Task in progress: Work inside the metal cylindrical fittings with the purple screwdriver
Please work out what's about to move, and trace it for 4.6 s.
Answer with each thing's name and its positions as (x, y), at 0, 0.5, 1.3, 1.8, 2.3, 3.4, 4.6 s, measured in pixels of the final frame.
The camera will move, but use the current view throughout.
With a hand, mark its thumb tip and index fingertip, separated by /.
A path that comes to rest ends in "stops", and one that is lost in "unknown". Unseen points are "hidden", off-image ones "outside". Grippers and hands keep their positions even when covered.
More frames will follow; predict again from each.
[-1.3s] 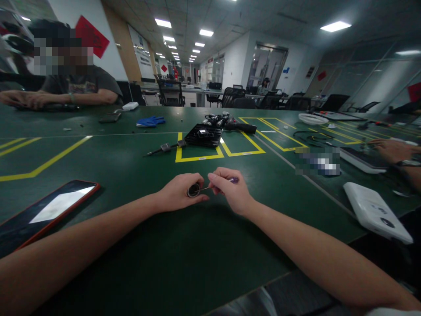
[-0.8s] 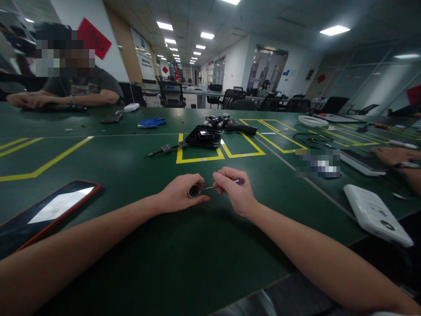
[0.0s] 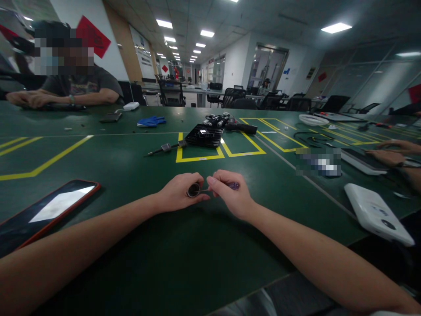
purple screwdriver: (220, 188) (220, 194) (219, 193) (218, 193) (219, 191) (223, 186) (223, 179)
right hand: (208, 180)/(215, 195) (206, 192)/(216, 205) (205, 189)/(214, 202) (204, 191)/(213, 203) (205, 188)/(215, 200) (211, 177)/(217, 194) (215, 168)/(217, 183)

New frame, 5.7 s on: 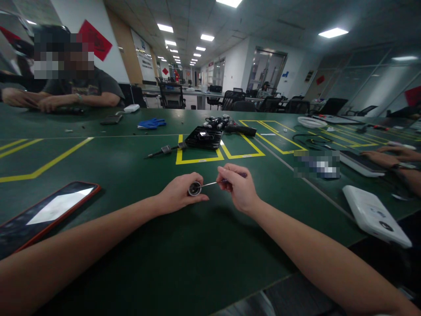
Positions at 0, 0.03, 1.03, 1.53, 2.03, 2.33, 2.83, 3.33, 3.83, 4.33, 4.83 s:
right hand: (217, 168)/(219, 183) (217, 169)/(219, 184) (213, 175)/(215, 189) (210, 180)/(217, 197) (216, 170)/(218, 186) (211, 181)/(218, 197) (216, 171)/(218, 186) (214, 175)/(218, 190) (216, 171)/(219, 186) stops

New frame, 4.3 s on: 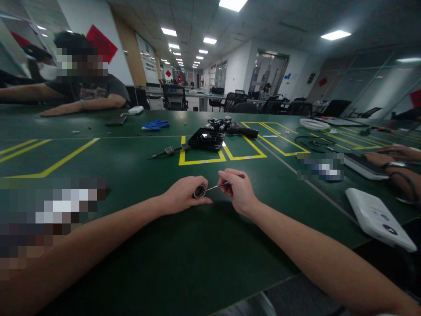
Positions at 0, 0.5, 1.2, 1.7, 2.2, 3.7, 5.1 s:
metal cylindrical fitting: (200, 191) (200, 191) (199, 191) (198, 188) (198, 189) (196, 198) (199, 200)
purple screwdriver: (225, 183) (225, 184) (222, 186) (223, 184) (222, 183) (225, 192) (227, 190)
left hand: (210, 203)/(205, 191) (211, 202)/(205, 191) (211, 202)/(205, 191) (210, 197)/(203, 187) (209, 200)/(202, 187) (206, 199)/(203, 197) (209, 202)/(205, 201)
right hand: (219, 173)/(221, 185) (218, 173)/(220, 187) (215, 176)/(217, 187) (214, 178)/(215, 186) (212, 174)/(208, 167) (219, 194)/(218, 196) (224, 190)/(222, 190)

